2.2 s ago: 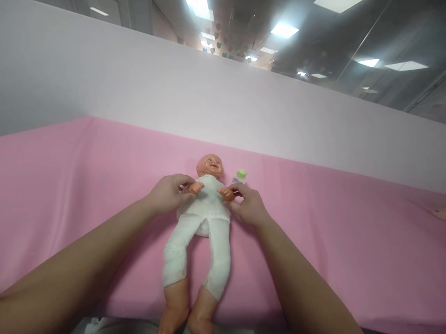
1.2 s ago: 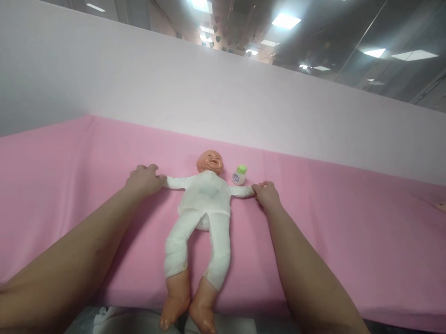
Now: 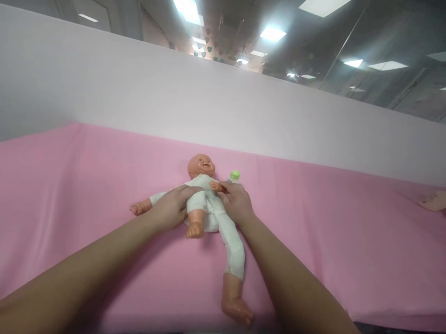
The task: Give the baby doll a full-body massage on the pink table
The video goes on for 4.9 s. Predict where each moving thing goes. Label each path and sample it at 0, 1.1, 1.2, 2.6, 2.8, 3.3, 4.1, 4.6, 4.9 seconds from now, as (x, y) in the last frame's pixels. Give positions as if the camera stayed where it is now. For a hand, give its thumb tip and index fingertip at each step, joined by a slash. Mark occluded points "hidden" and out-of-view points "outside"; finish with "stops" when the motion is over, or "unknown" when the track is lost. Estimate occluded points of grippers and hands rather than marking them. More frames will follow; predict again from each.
left hand: (190, 207)/(203, 197) (200, 222)/(210, 204) (199, 218)/(208, 200) (202, 273)/(220, 263) (195, 228)/(211, 213) (183, 197)/(187, 181) (207, 282)/(209, 266) (191, 280)/(203, 266) (200, 229)/(202, 210)

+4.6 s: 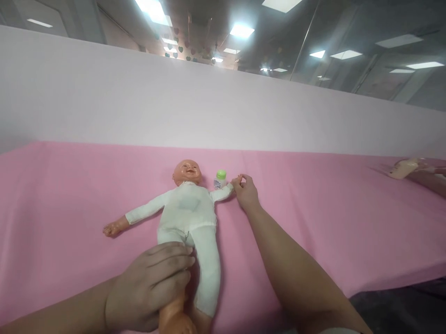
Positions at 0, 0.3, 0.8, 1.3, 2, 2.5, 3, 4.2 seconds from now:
left hand: (183, 301)/(194, 282) (188, 241)/(188, 219) (181, 231)/(184, 211) (195, 301)/(210, 277) (181, 222)/(180, 204) (189, 275)/(192, 241) (194, 301)/(207, 275) (195, 300)/(206, 275)
right hand: (234, 181)/(240, 176) (212, 189)/(213, 174) (206, 197)/(205, 184) (233, 187)/(238, 185) (203, 203)/(193, 191) (217, 188)/(217, 184) (230, 190)/(239, 181) unknown

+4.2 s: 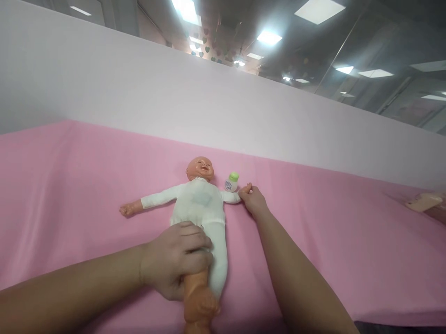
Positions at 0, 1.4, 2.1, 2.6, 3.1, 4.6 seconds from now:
baby doll in white outfit: (199, 212) (199, 211) (198, 211) (199, 211) (188, 206) (188, 209)
left hand: (203, 291)/(216, 270) (202, 270)/(216, 244) outside/(198, 272) (190, 211)/(178, 217) (181, 201)/(175, 202) (181, 197)/(184, 178)

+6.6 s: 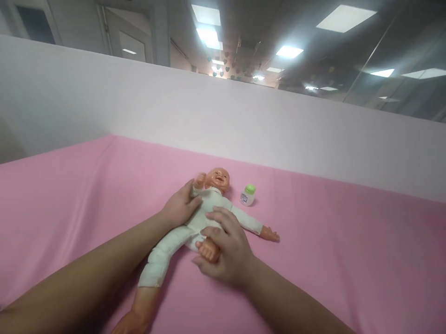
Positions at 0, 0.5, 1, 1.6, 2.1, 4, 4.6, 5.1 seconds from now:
left hand: (201, 200)/(201, 184) (166, 179)/(169, 183) (208, 206)/(209, 184) (199, 191)/(194, 176) (171, 175)/(173, 180) (193, 188)/(190, 175) (208, 206)/(209, 187) (175, 182)/(172, 185)
right hand: (195, 255)/(203, 235) outside/(174, 322) (179, 291)/(192, 276) (166, 319)/(184, 289) outside/(174, 333) outside/(168, 317) (202, 240)/(209, 221) (173, 324)/(187, 290)

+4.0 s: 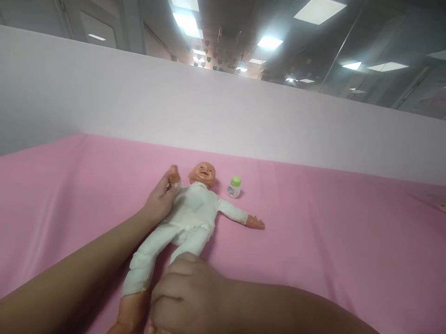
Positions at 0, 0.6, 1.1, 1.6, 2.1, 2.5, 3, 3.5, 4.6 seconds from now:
left hand: (177, 186)/(174, 172) (194, 203)/(195, 184) (158, 182)/(155, 184) (168, 180)/(167, 177) (192, 202)/(198, 184) (182, 188)/(179, 181) (159, 179)/(156, 182) (195, 203)/(200, 185) (148, 181)/(144, 180)
right hand: outside/(155, 322) (188, 238)/(195, 219) (159, 329)/(174, 291) outside/(163, 312) (183, 254)/(183, 229) (173, 286)/(179, 245) outside/(157, 316) (173, 277)/(175, 251) outside/(167, 316)

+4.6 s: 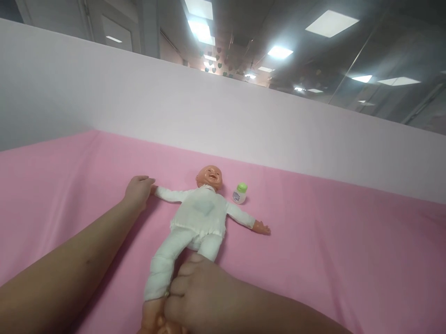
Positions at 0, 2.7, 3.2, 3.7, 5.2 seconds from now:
baby doll in white outfit: (200, 217) (178, 226) (187, 217) (208, 217) (206, 204)
right hand: outside/(169, 318) (222, 221)/(223, 210) (220, 218)/(214, 200) (229, 222)/(224, 212) (210, 238)/(216, 201)

